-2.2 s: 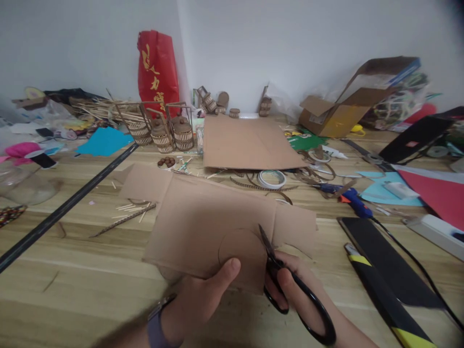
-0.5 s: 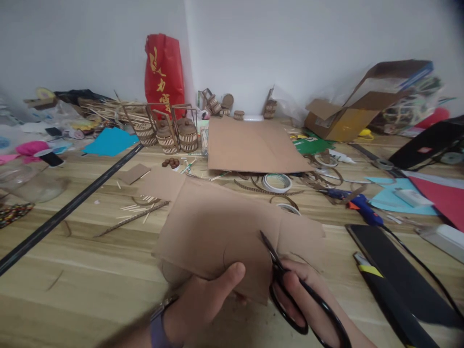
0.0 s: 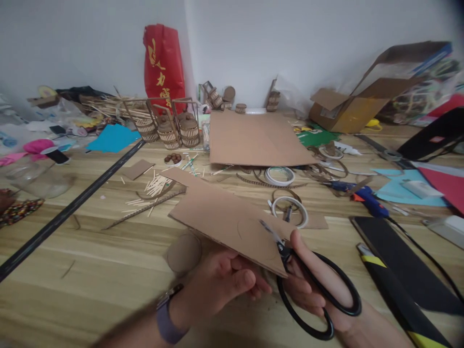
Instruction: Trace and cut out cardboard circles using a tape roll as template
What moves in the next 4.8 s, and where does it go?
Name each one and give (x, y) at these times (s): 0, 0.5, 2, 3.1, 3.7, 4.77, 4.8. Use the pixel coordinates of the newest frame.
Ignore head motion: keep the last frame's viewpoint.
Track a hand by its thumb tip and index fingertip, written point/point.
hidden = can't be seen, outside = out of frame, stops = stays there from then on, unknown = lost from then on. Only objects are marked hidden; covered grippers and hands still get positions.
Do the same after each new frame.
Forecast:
brown cardboard piece with flaps and traced circle: (225, 218) (229, 219) (202, 196) (230, 214) (232, 216) (245, 212) (246, 212)
black scissors: (285, 252) (283, 252) (294, 246) (275, 273) (273, 274) (281, 270) (281, 270)
left hand: (259, 273)/(272, 271) (220, 234)/(224, 234) (198, 203)/(198, 226) (218, 232)/(229, 270) (219, 234)/(227, 274) (234, 255)/(244, 287) (239, 267)/(248, 281)
right hand: (284, 229)/(298, 285) (290, 242)/(282, 280) (319, 254)/(273, 259) (286, 298)/(252, 281) (282, 294)/(264, 301) (284, 284)/(264, 294) (287, 277)/(266, 289)

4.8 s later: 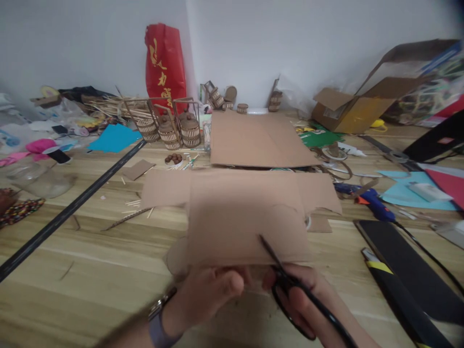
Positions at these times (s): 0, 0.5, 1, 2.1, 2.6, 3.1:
brown cardboard piece with flaps and traced circle: (246, 215) (241, 223) (244, 225) hidden (249, 234) (249, 236)
left hand: (239, 273)/(248, 286) (211, 214)/(211, 213) (222, 225)/(218, 219) unknown
right hand: (289, 284)/(267, 295) (285, 285)/(273, 292) (287, 288)/(263, 290) (285, 285)/(264, 297) (291, 283)/(273, 303) (294, 289)/(272, 304)

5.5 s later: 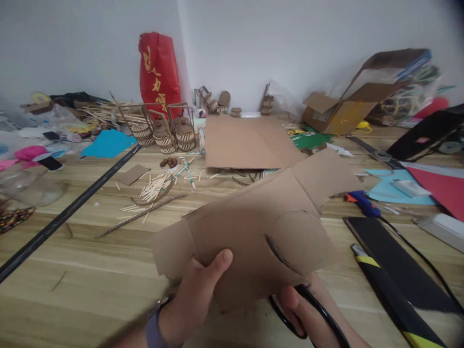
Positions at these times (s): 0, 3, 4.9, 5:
brown cardboard piece with flaps and traced circle: (248, 244) (215, 223) hidden (191, 206)
black scissors: hidden (316, 243) hidden (277, 262)

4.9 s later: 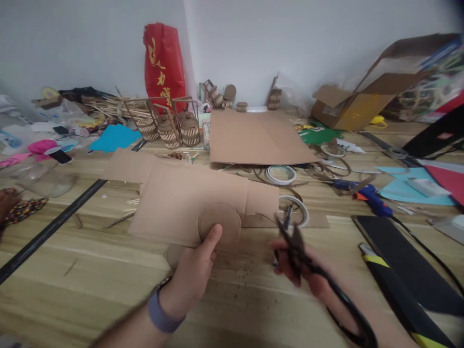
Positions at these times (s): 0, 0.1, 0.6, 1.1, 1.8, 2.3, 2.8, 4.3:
brown cardboard piece with flaps and traced circle: hidden (195, 200) (208, 203) (215, 208) (218, 213) (219, 214) (220, 211) (208, 207)
black scissors: hidden (282, 257) (278, 262) (280, 260) (280, 259) (279, 260) (269, 261) (270, 249)

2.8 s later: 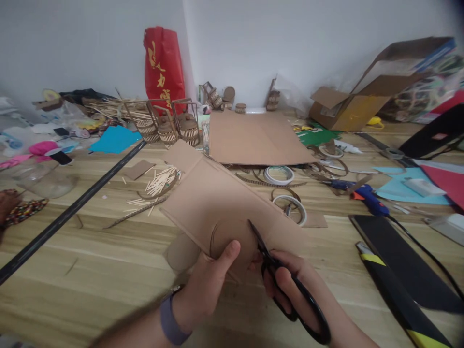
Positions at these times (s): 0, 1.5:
brown cardboard piece with flaps and traced circle: (219, 211) (207, 207)
black scissors: (268, 259) (268, 247)
left hand: (239, 237)/(244, 239) (245, 244)/(254, 256)
right hand: (278, 267)/(261, 285) (266, 254)/(271, 251)

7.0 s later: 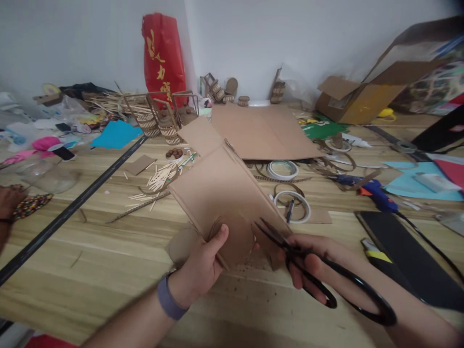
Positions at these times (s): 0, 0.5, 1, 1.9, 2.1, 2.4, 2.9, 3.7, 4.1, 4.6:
black scissors: (289, 250) (287, 256) (286, 254) (275, 255) (274, 255) (278, 257) (276, 251) (270, 247) (269, 243) (279, 248)
left hand: (232, 222)/(242, 220) (235, 229)/(242, 220) (238, 236)/(240, 218) (229, 226)/(235, 216) (228, 225)/(230, 213) (235, 228)/(237, 213) (236, 231)/(240, 216) (232, 227)/(234, 216) (228, 223)/(229, 208) (235, 231)/(235, 223)
right hand: (307, 256)/(282, 266) (296, 258)/(279, 272) (286, 259)/(278, 273) (268, 266)/(274, 280) (272, 271)/(269, 273) (286, 275)/(267, 270) (258, 262)/(271, 272) (261, 255)/(274, 270) (275, 265)/(266, 260) (278, 268)/(281, 267)

